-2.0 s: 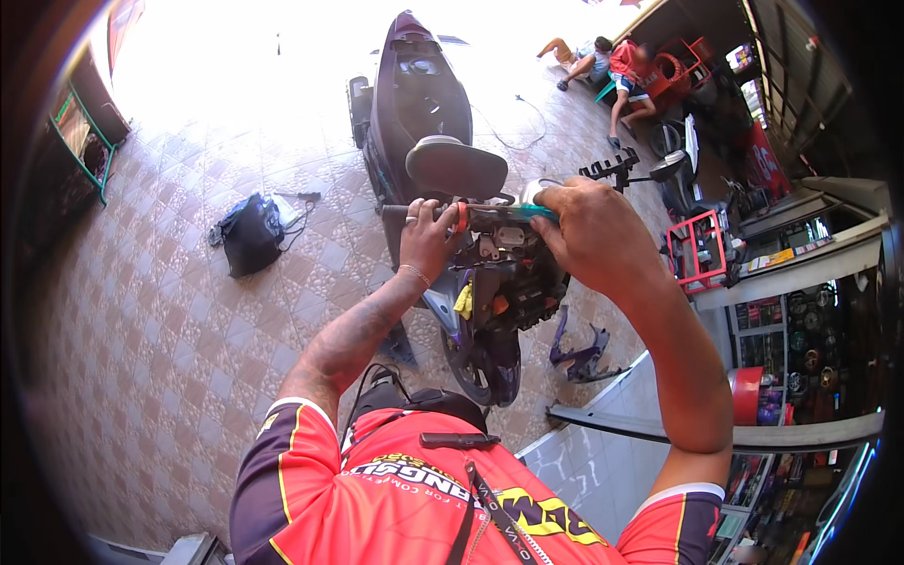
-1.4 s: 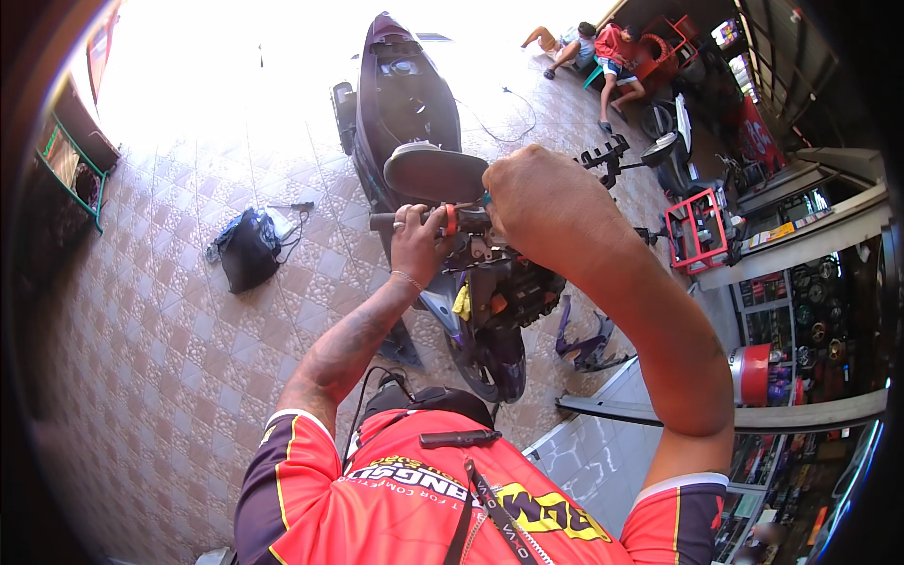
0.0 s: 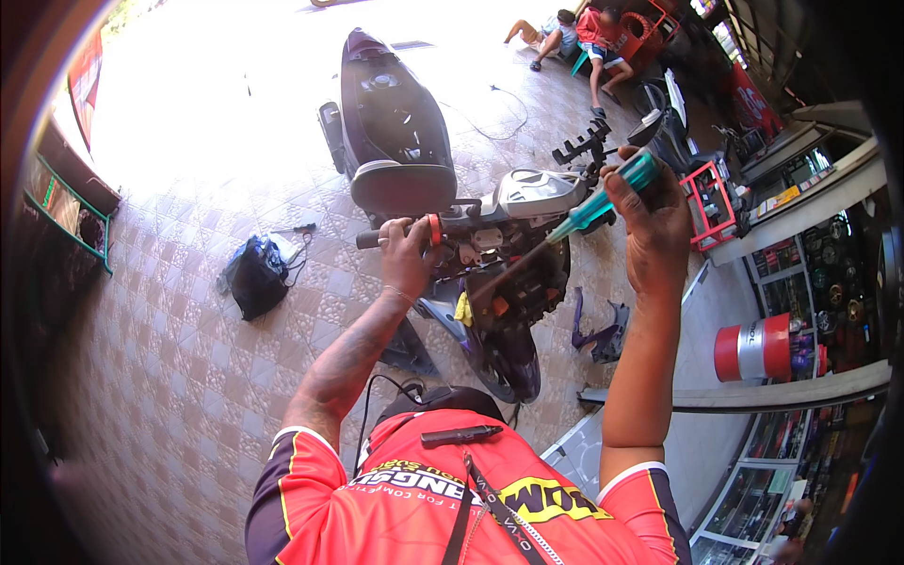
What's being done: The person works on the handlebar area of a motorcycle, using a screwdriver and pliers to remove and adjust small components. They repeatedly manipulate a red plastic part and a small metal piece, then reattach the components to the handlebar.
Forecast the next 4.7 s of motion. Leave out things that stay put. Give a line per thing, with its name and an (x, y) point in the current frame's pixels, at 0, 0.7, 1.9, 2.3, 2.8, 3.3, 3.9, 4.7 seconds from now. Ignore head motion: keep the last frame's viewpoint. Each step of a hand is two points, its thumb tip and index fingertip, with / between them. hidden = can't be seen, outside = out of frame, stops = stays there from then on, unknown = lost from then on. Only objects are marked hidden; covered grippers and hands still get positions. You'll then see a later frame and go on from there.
teal-handled long screwdriver: (572, 223) (448, 256) (503, 470) (549, 460) (503, 465) (395, 380) (346, 347) (357, 358)
left hand: (437, 248)/(427, 218) (435, 248)/(425, 221) (405, 226)/(397, 209) (425, 254)/(413, 213) (396, 332)/(360, 294) (368, 380)/(380, 386) (330, 367)/(336, 381) (349, 380)/(352, 391)
right hand: (612, 175)/(622, 156) (440, 262)/(452, 243) (494, 479)/(497, 488) (539, 458)/(546, 453) (494, 475)/(501, 445) (409, 398)/(415, 369) (424, 246)/(431, 209) (440, 274)/(436, 261)

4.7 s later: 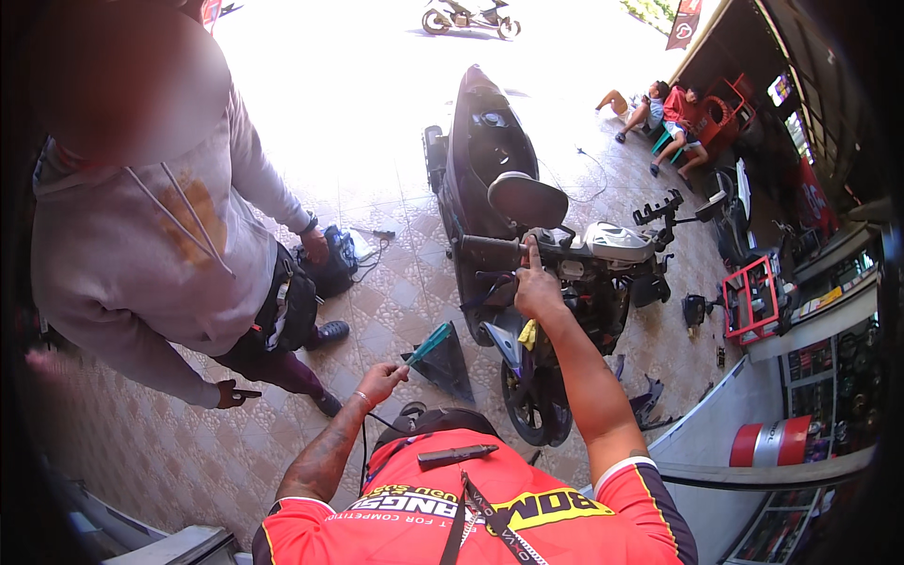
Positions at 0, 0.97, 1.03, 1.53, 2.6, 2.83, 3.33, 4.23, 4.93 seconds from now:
teal-handled long screwdriver: (421, 352) (406, 355) (404, 355) (401, 355) (408, 366) (417, 369) (528, 421) (473, 525) (500, 496)
left hand: (408, 369)/(405, 381) (389, 373)/(387, 386) (388, 373)/(387, 386) (383, 375)/(382, 388) (390, 383)/(388, 394) (400, 389)/(396, 397) (431, 420)/(426, 417) (431, 477)/(428, 462) (407, 484)/(396, 469)
right hand: (523, 292)/(521, 281) (511, 294)/(507, 283) (508, 307)/(503, 293) (509, 307)/(506, 291) (434, 359)/(444, 351) (429, 348)/(436, 353) (580, 429)/(577, 426) (453, 527)/(452, 530) (486, 498)/(490, 502)

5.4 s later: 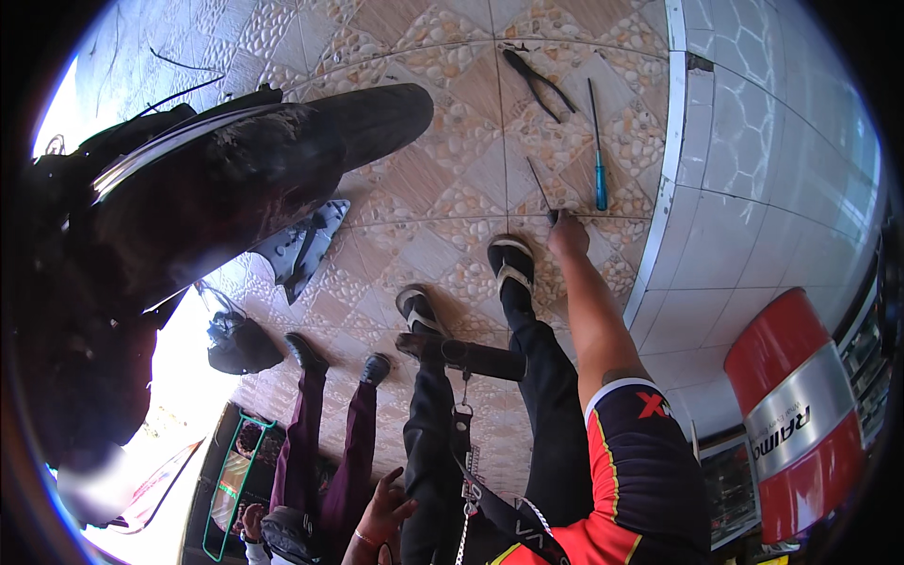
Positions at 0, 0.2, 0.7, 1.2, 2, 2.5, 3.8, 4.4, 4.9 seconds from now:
black-handled screwdriver: (545, 202) (546, 206) (536, 214) (491, 519) hidden hidden hidden hidden hidden
left hand: (416, 503)/(399, 471) (417, 504)/(399, 469) (422, 499)/(402, 468) (395, 510)/(349, 464) (144, 528)/(138, 519) (128, 534)/(118, 532) (121, 522)/(110, 520) stops
right hand: (555, 224)/(562, 218) (560, 214)/(573, 207) (541, 235)/(555, 225) (555, 514)/(562, 479) unknown

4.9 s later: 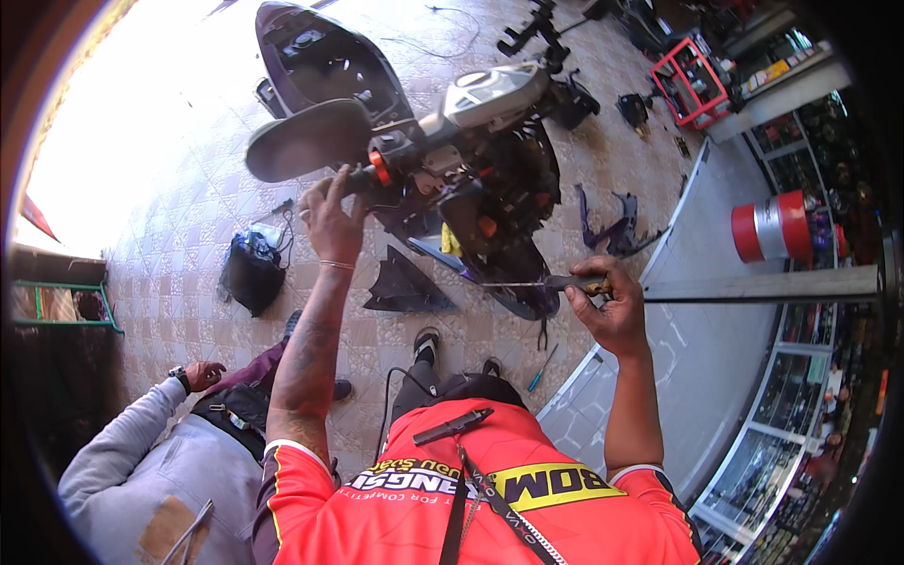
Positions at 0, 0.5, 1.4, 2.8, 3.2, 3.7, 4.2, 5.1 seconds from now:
teal-handled long screwdriver: (541, 371) (541, 371) (537, 371) (398, 140) (323, 140) hidden hidden (385, 213)
black-handled screwdriver: (554, 284) (548, 407) (507, 363) hidden hidden hidden hidden hidden
left hand: (361, 196)/(346, 169) (309, 173)/(309, 154) (328, 181)/(322, 167) (377, 175)/(353, 148) (382, 179)/(361, 150) (386, 175)/(371, 154) stops
right hand: (571, 291)/(578, 274) (555, 411)/(558, 411) (523, 386)/(532, 388) (464, 153)/(464, 137) (406, 161)/(408, 143) (339, 153)/(337, 136) (341, 162)/(338, 148) (452, 275)/(431, 228)

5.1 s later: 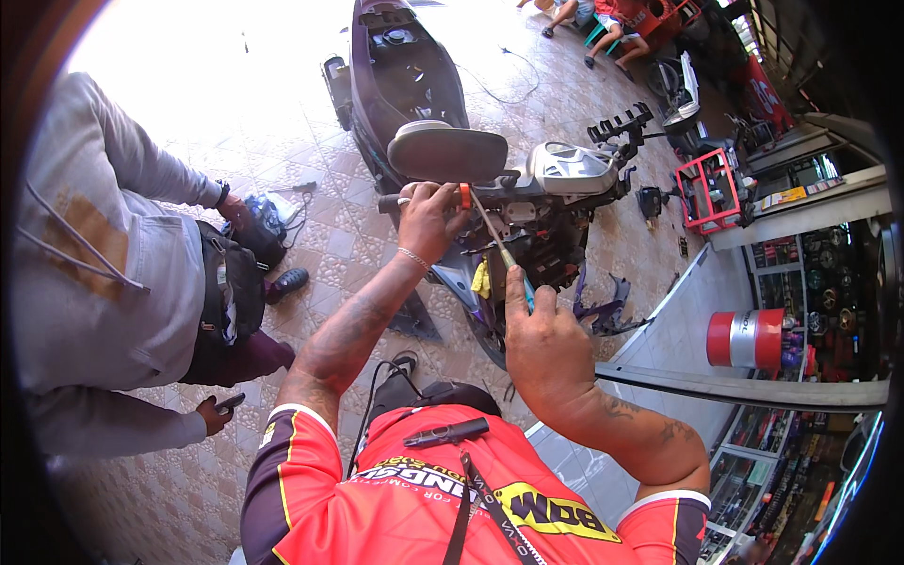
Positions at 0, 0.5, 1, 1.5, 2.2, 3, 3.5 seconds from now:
teal-handled long screwdriver: (506, 254) (498, 247) (485, 259) (484, 201) (478, 196) (495, 229) (489, 227)
right hand: (526, 320)/(521, 276) (514, 302)/(515, 264) (496, 306)/(499, 280) (532, 234)/(529, 228) (526, 217)/(522, 207) (526, 284)/(523, 257) (519, 284)/(517, 249)

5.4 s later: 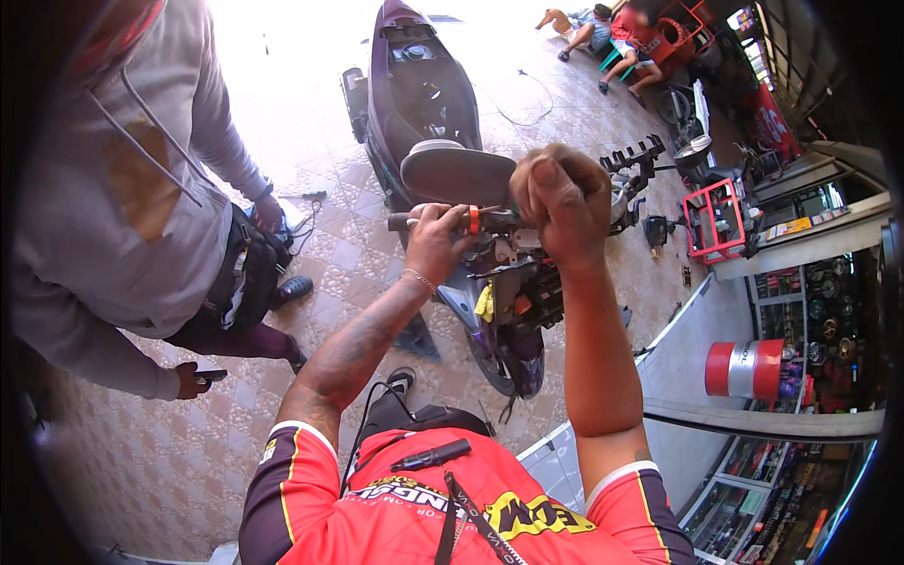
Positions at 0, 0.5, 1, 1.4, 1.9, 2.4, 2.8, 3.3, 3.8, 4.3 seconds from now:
right hand: (536, 144)/(535, 181) (513, 150)/(529, 175) (484, 230)/(500, 197) (513, 215)/(508, 187) (528, 240)/(533, 213) (518, 225)/(499, 210) (504, 221)/(490, 201) (496, 219)/(488, 199) (524, 238)/(514, 210) (497, 233)/(502, 218)

